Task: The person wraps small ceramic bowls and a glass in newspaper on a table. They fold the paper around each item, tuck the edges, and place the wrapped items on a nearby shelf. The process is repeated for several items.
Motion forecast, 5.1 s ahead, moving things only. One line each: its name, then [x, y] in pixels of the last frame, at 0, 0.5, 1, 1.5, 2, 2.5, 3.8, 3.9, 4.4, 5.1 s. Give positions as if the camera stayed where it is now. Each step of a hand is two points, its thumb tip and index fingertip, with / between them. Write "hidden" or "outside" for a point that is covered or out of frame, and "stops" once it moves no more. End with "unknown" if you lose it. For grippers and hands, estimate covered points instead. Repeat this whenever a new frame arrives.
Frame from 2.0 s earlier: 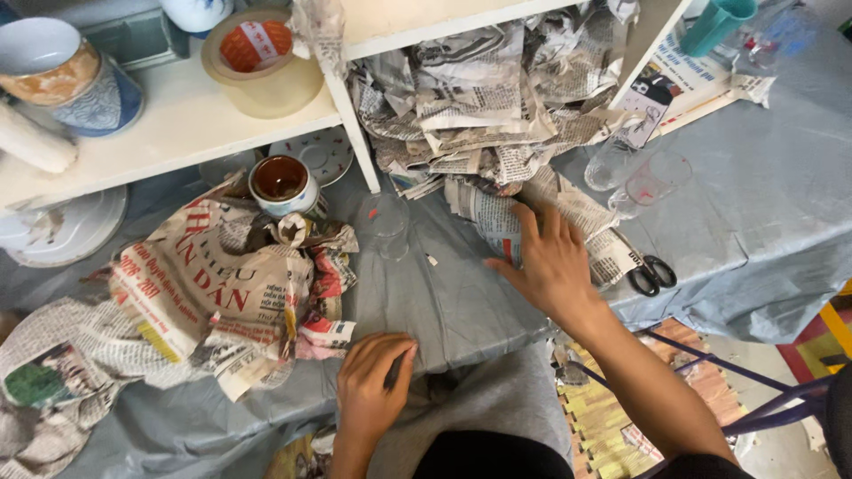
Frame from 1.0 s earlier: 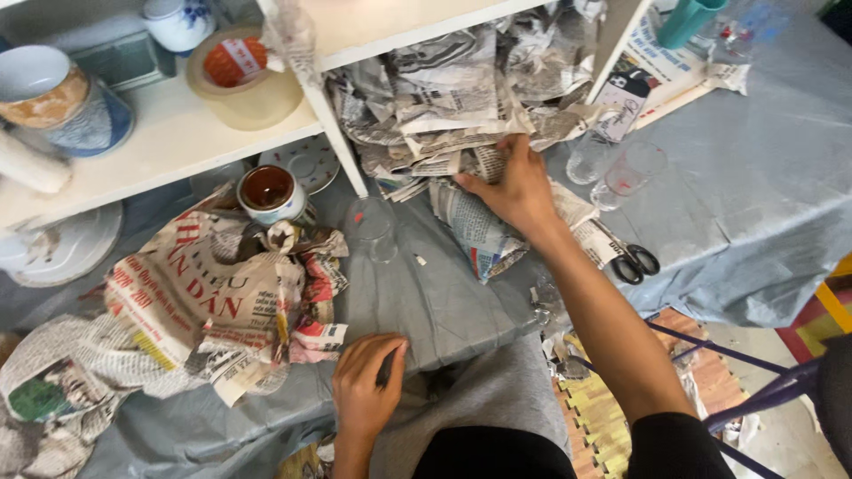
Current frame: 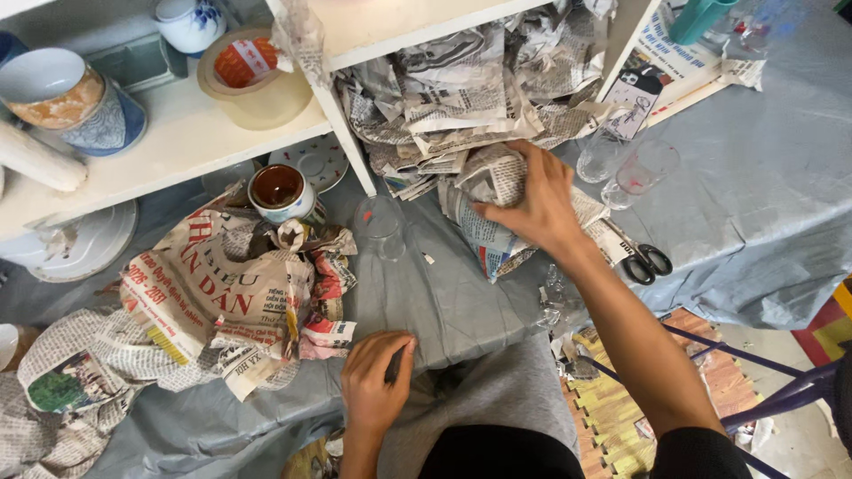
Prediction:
black-and-white newspaper sheet: [491, 180] [449, 301] [436, 306] [449, 305] [427, 315] [419, 331] [425, 325] [429, 325] [428, 328] [433, 314]
small white bowl with blue base: hidden hidden hidden hidden hidden hidden [442, 308] [442, 308] [445, 313] [455, 246]
left hand: [409, 343]/[406, 337] [399, 337]/[394, 310] [449, 344]/[434, 322] [456, 346]/[432, 302] [409, 376]/[418, 358] [443, 410]/[423, 378] [441, 359]/[401, 308] [441, 358]/[401, 308] [438, 363]/[397, 316] [431, 375]/[400, 327]
right hand: [477, 210]/[513, 141] [481, 273]/[427, 297] [466, 291]/[430, 302] [486, 299]/[442, 293] [436, 323]/[443, 273] [440, 349]/[444, 310] [435, 367]/[432, 319] [439, 353]/[440, 301] [466, 353]/[453, 327] [489, 272]/[483, 261]

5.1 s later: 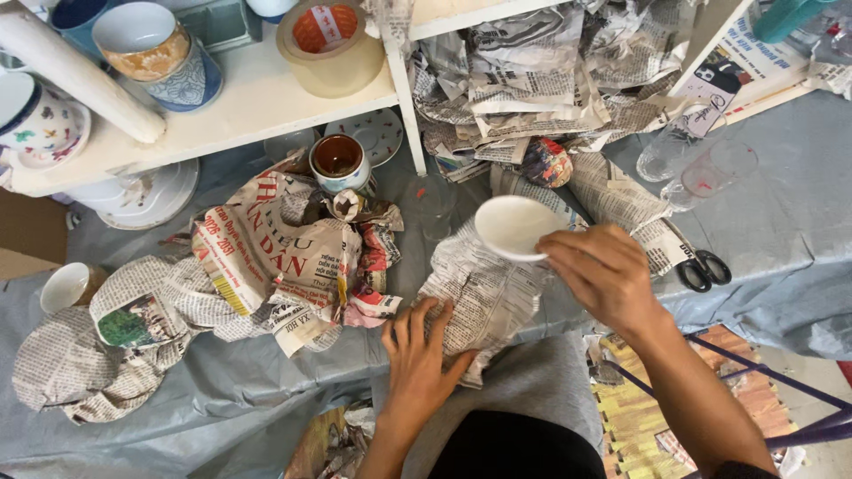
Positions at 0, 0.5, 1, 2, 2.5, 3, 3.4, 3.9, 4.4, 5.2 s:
black-and-white newspaper sheet: [482, 295] [499, 300] [499, 303] [495, 299] [493, 283] [495, 307] [483, 308] [483, 304] [479, 318] [469, 324]
small white bowl with blue base: [519, 228] [544, 149] outside hidden hidden hidden hidden hidden hidden hidden
left hand: [473, 355]/[448, 305] [481, 352]/[454, 305] [474, 340]/[454, 306] [476, 331]/[454, 301] [468, 350]/[453, 311] [459, 370]/[440, 336] [440, 332]/[424, 315] [442, 338]/[458, 324] [482, 373]/[496, 352] [440, 349]/[430, 328]
right hand: [551, 257]/[548, 246] [579, 171]/[583, 156] outside unknown

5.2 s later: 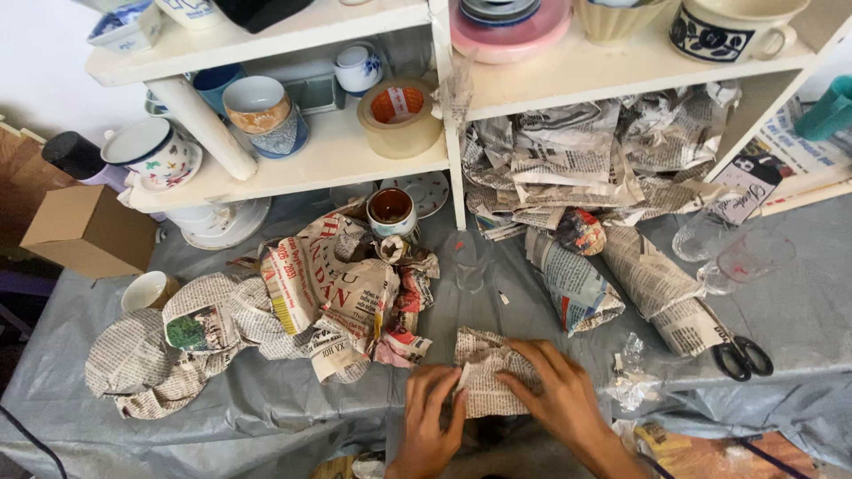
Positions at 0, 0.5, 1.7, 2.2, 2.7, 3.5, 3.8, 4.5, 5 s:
black-and-white newspaper sheet: [493, 373] [495, 368] [508, 413] [510, 435] [517, 380] [535, 134] [518, 132] [530, 126] [530, 126]
tall clear glass with red mark: [466, 261] [466, 261] [466, 261] [466, 261] [466, 261] [466, 261] [466, 261] [468, 259] [419, 188]
left hand: [462, 394]/[455, 370] [466, 398]/[475, 375] [491, 409]/[499, 391] [496, 418]/[506, 401] [490, 388]/[481, 337] [492, 350]/[490, 328] [490, 351]/[492, 332] stops
right hand: [504, 376]/[514, 343] [507, 410]/[511, 382] [533, 430]/[534, 384] [557, 448]/[545, 443] [565, 394]/[554, 378] [549, 111]/[544, 97] [505, 141]/[527, 108] [471, 282]/[475, 260] [415, 207]/[433, 184]

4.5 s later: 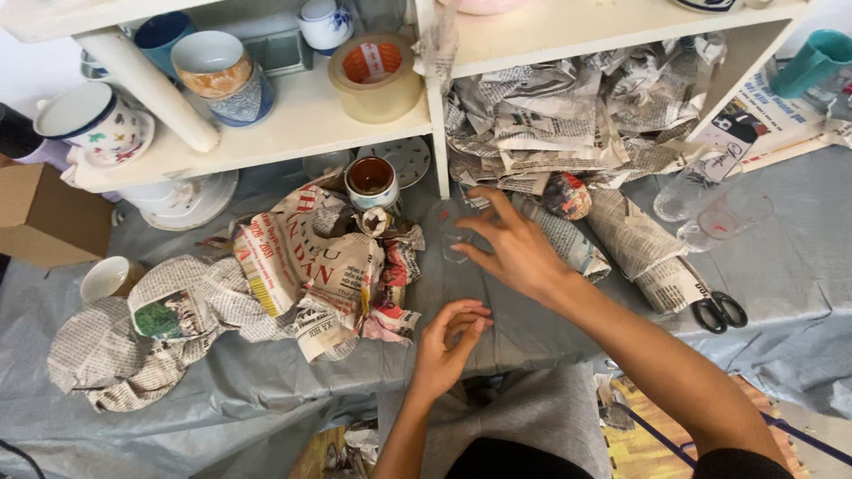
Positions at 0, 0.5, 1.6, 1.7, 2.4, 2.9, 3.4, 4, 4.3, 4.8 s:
tall clear glass with red mark: [454, 229] [402, 154] [282, 87] stops
red and yellow printed newspaper sheet: [567, 196] [567, 196] [567, 196] [567, 196] [563, 188] [569, 197] [484, 301] [486, 296] [487, 300] [498, 330]
left hand: [481, 325]/[480, 306] [477, 323]/[478, 306] [477, 322]/[478, 306] [479, 321]/[479, 304] [484, 322]/[485, 303] [487, 317]/[487, 299] [471, 317]/[465, 289] [461, 307]/[463, 293] [461, 305]/[457, 283] [476, 322]/[482, 319]
right hand: [461, 252]/[464, 229] [402, 174]/[421, 146] [372, 220]/[370, 211] [427, 229]/[433, 223] [537, 208]/[578, 175] [557, 218]/[588, 177] [521, 285]/[501, 279] [489, 318]/[495, 297] [516, 324]/[524, 317] [540, 396]/[546, 384]

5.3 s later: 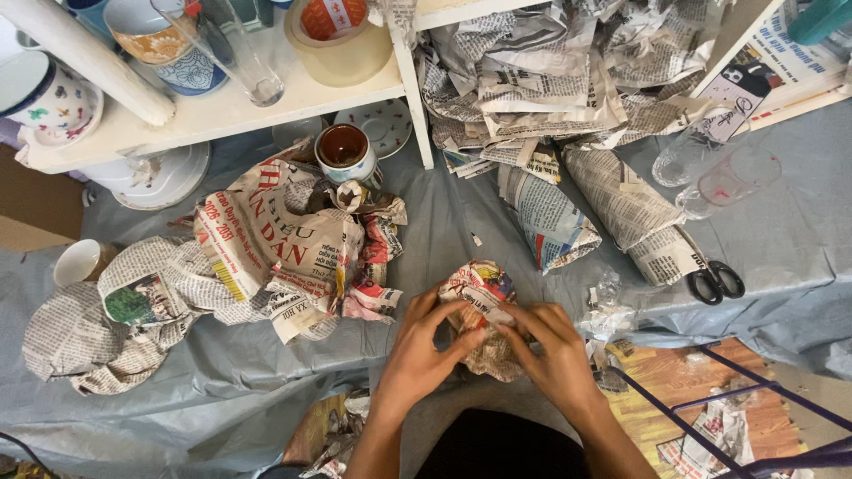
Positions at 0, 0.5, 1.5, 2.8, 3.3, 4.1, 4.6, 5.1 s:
red and yellow printed newspaper sheet: [482, 314] [474, 315] [493, 310] [464, 333] [439, 321] [443, 318] [447, 326] [446, 330]
small white bowl: hidden hidden hidden [465, 305] [465, 305] [465, 305] [461, 305] [433, 245]
left hand: [480, 336]/[465, 302] [463, 318]/[443, 301] [442, 328]/[436, 323] [392, 337]/[375, 322] [389, 338]/[366, 324] [357, 343]/[353, 345] [408, 353]/[412, 359] [411, 372]/[417, 372]
right hand: [504, 334]/[505, 308] [486, 328]/[484, 299] [557, 300]/[564, 288] [505, 301]/[496, 288] [412, 236]/[399, 210] [473, 260]/[485, 250] [517, 329]/[487, 314] [480, 271]/[469, 258]

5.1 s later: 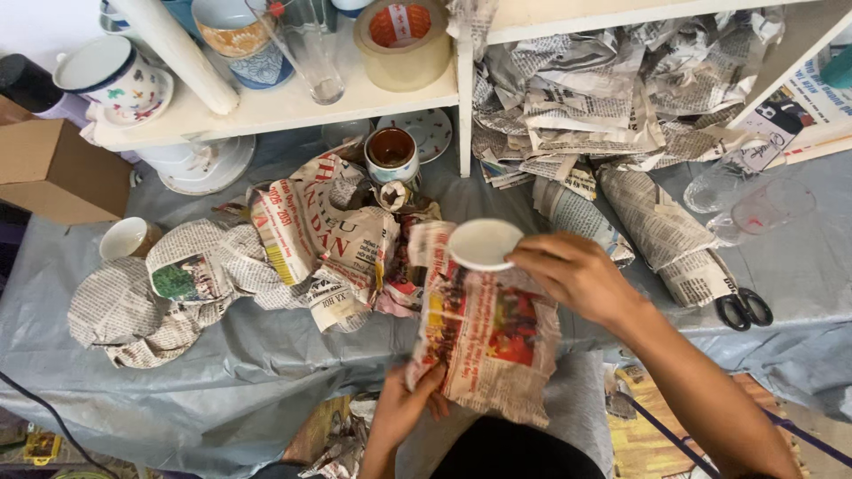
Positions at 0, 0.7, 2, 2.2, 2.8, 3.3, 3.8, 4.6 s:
red and yellow printed newspaper sheet: [483, 330] [480, 314] [465, 320] [474, 334] [480, 359] [501, 337] [497, 311] [489, 319]
small white bowl: [485, 245] [419, 95] [397, 33] [397, 33] [397, 33] hidden hidden hidden
left hand: [442, 369]/[446, 371] [441, 360]/[449, 349] [438, 370]/[440, 362] [414, 348]/[414, 333] [431, 348]/[429, 340] [426, 384]/[453, 357] [421, 349]/[408, 371] [437, 372]/[397, 365]
right hand: [523, 274]/[514, 261] [459, 135]/[451, 117] [474, 297]/[468, 269] [526, 394]/[520, 322] [508, 349]/[495, 306] [526, 342]/[521, 295] [604, 355]/[574, 317] [500, 375]/[492, 338]

